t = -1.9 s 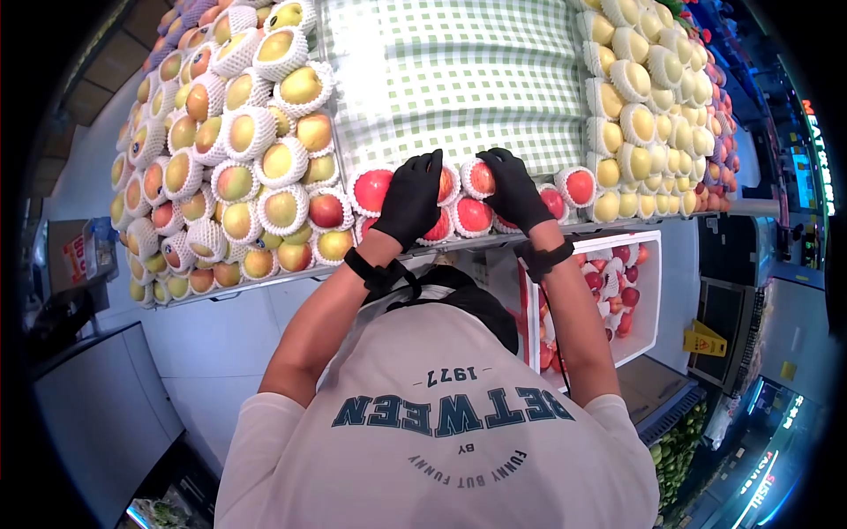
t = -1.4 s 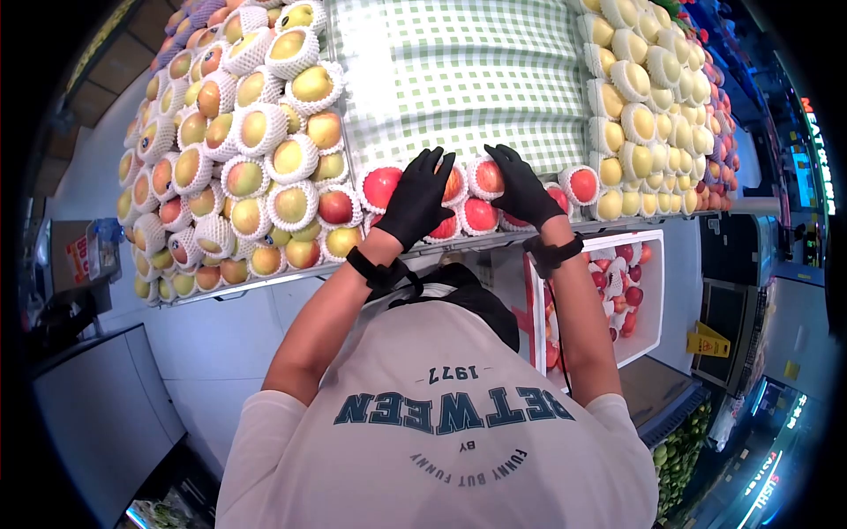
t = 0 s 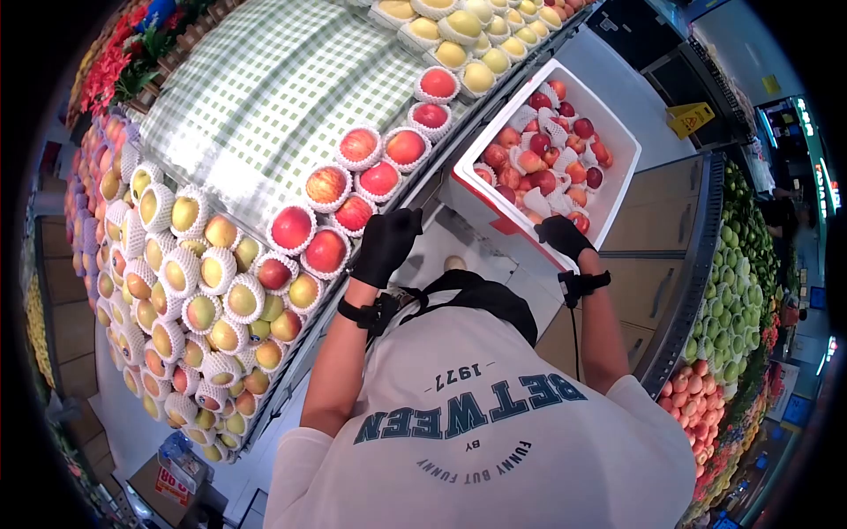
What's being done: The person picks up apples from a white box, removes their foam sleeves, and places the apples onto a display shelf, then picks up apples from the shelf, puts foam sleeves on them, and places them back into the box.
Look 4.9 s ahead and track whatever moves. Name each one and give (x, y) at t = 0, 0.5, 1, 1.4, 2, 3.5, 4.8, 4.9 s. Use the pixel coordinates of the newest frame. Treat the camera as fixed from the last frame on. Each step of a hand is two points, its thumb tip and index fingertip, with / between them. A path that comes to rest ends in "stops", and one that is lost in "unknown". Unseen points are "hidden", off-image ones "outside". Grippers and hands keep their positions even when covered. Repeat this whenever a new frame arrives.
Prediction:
large orange-red apple: hidden (555, 233) (555, 233) (555, 233) (555, 233) (573, 214) (553, 177) (549, 177)
white foam net sleeve: (536, 202) (536, 202) (536, 202) (532, 199) (552, 199) (609, 237) (555, 165) (555, 165)
left hand: (420, 213)/(414, 231) (454, 192)/(460, 205) (466, 193)/(462, 211) (460, 196)/(466, 201) (476, 195)/(485, 196) (577, 227)/(567, 202) (564, 191)/(541, 165) (561, 190)/(538, 168)
right hand: (537, 232)/(543, 239) (573, 247)/(571, 251) (585, 226)/(583, 224) (540, 207)/(539, 199) (568, 215)/(564, 208) (622, 244)/(620, 243) (566, 176)/(572, 175) (566, 177)/(573, 176)

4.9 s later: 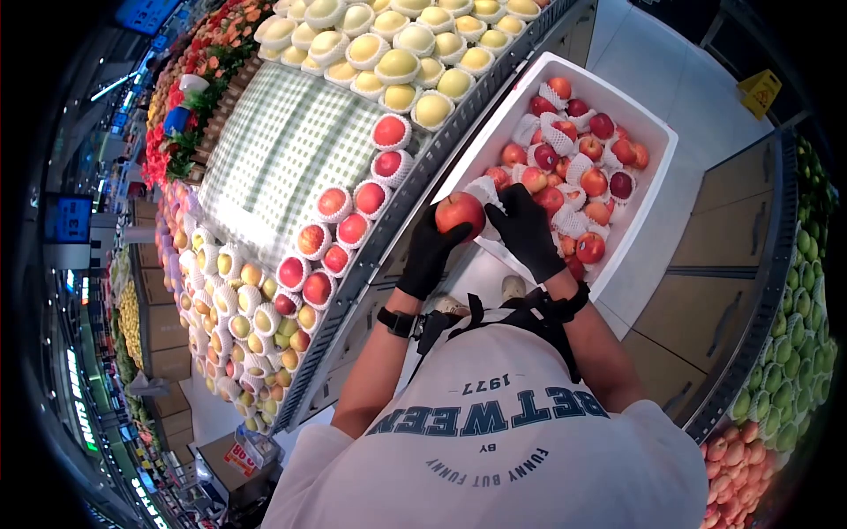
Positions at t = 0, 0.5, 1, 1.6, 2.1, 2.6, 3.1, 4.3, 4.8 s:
large orange-red apple: (459, 216) (467, 212) (484, 208) (481, 213) (483, 211) (472, 219) (449, 236) (311, 280) (301, 286)
white foam net sleeve: (483, 196) (482, 193) (478, 235) (480, 243) (486, 229) (469, 205) (446, 232) (305, 282) (296, 286)
left hand: (469, 228)/(456, 205) (482, 224)/(464, 207) (453, 217)/(463, 203) (456, 216)/(478, 203) (464, 219)/(476, 201) (450, 218)/(453, 194) (429, 236)/(445, 212) (299, 277)/(316, 258) (293, 281)/(306, 259)
right hand: (487, 210)/(503, 204) (478, 214)/(488, 185) (505, 205)/(492, 185) (505, 210)/(492, 191) (499, 208)/(497, 182) (495, 219)/(497, 186) (469, 211)/(466, 189) (330, 293)/(306, 253) (319, 293)/(295, 268)

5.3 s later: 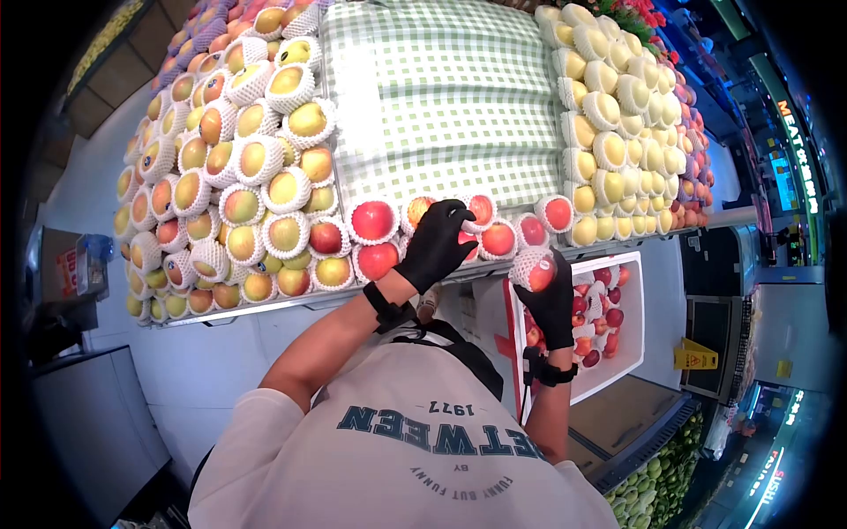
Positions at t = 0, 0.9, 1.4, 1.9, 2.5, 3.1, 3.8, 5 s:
large orange-red apple: (536, 270) (509, 203) (498, 206) (500, 205) (500, 207) (503, 206) stops
white foam net sleeve: (528, 267) (502, 203) (492, 206) (494, 206) (494, 208) (498, 207) stops
left hand: (473, 245)/(471, 221) (463, 226)/(465, 193) (466, 231)/(465, 187) (469, 232)/(473, 190) (462, 225)/(468, 194) (460, 232)/(462, 198) (430, 301)/(432, 295) (506, 349)/(503, 346)
right hand: (517, 284)/(550, 251) (518, 216)/(515, 182) (502, 223)/(495, 187) (507, 219)/(495, 188) (508, 219)/(497, 185) (508, 228)/(510, 178) (501, 345)/(500, 342) (549, 369)/(552, 365)

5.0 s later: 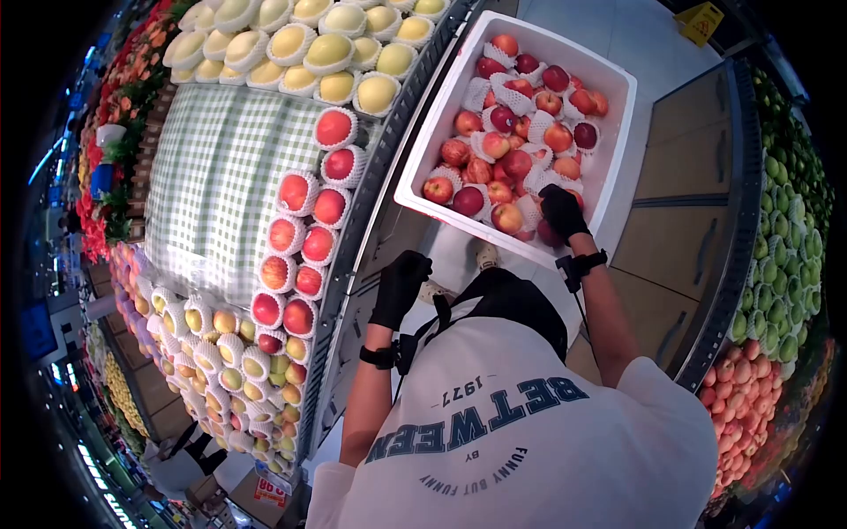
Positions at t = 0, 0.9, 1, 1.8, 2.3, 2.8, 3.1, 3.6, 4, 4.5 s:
dark red apple: (516, 164) (513, 163) (513, 163) (513, 142) (482, 181) (444, 193) (433, 212) (410, 252) (403, 264) (428, 230)
white foam net sleeve: (511, 94) (511, 94) (511, 94) (511, 94) (511, 94) (511, 94) (511, 94) (510, 92) (513, 110) (509, 131)
left hand: (427, 266)/(426, 264) (426, 269)/(424, 260) (426, 266)/(425, 258) (437, 223)/(433, 211) (477, 196)/(458, 177) (432, 195)/(456, 196) (411, 211)/(441, 210) (412, 261)/(412, 239) (405, 276)/(405, 252) (434, 244)/(434, 220)
right hand: (539, 203)/(539, 195) (522, 162)/(516, 151) (522, 162)/(516, 151) (533, 148)/(515, 134) (486, 208)/(483, 154) (523, 192)/(520, 175) (559, 193)/(560, 192) (520, 110)/(526, 95) (515, 119)/(521, 114) (527, 143)/(528, 131)

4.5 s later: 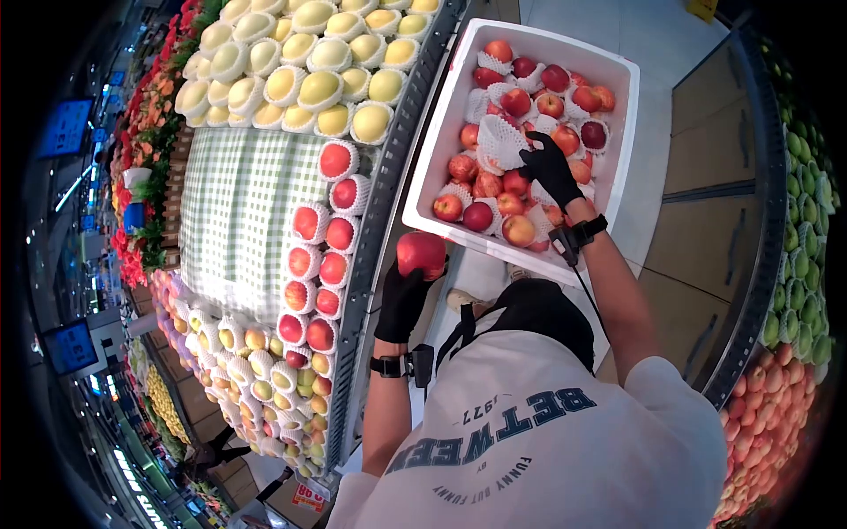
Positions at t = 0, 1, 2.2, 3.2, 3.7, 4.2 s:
dark red apple: (421, 254) (482, 226) (453, 236) (339, 293) (298, 337) (291, 349)
white foam net sleeve: (502, 143) (491, 201) (452, 214) (329, 287) (294, 333) (288, 348)
left hand: (420, 268)/(425, 244) (489, 237)/(479, 218) (455, 242)/(424, 214) (340, 299)/(337, 279) (289, 334)/(302, 306) (303, 342)/(293, 317)
right hand: (520, 153)/(524, 140) (510, 226)/(505, 194) (467, 226)/(465, 195) (354, 294)/(348, 253) (316, 326)/(314, 298) (320, 347)/(277, 324)

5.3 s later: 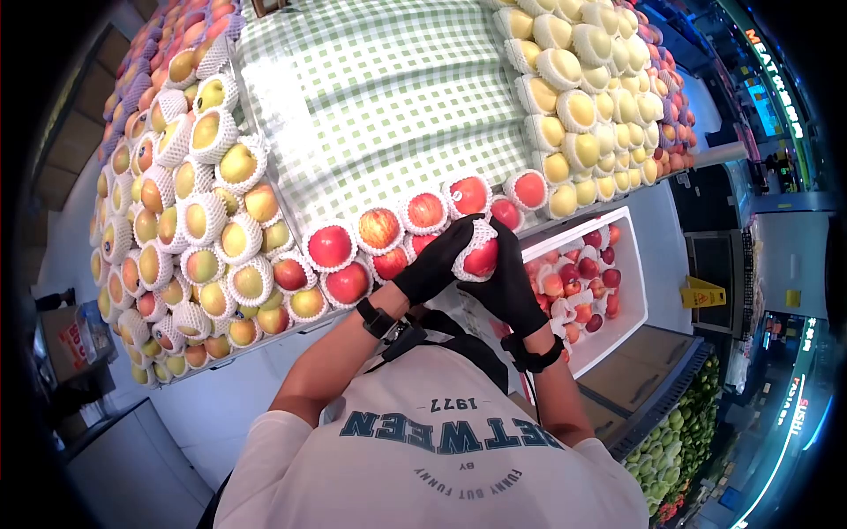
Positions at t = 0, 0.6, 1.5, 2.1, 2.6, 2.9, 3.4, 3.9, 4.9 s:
dark red apple: (480, 257) (514, 149) (493, 163) stops
white foam net sleeve: (472, 251) (506, 147) (488, 166) stops
red apple with a sticker: (557, 356) (557, 356) (557, 356) (557, 356) (557, 356) (557, 356) (557, 356) (558, 355) (575, 328)
left hand: (472, 232)/(487, 220) (485, 215)/(481, 168) (463, 210)/(455, 183) (425, 285)/(411, 288) (424, 323)/(411, 317) (447, 325)/(441, 319) (486, 322)/(485, 320) (508, 330)/(505, 329) (526, 340)/(527, 327)
right hand: (461, 269)/(488, 224) (524, 159)/(520, 126) (508, 186)/(491, 134) (533, 242)/(539, 250) (514, 339)/(512, 336) (519, 346)/(515, 351) (531, 361)/(529, 362) (561, 354)/(561, 351) (571, 339)/(585, 319)

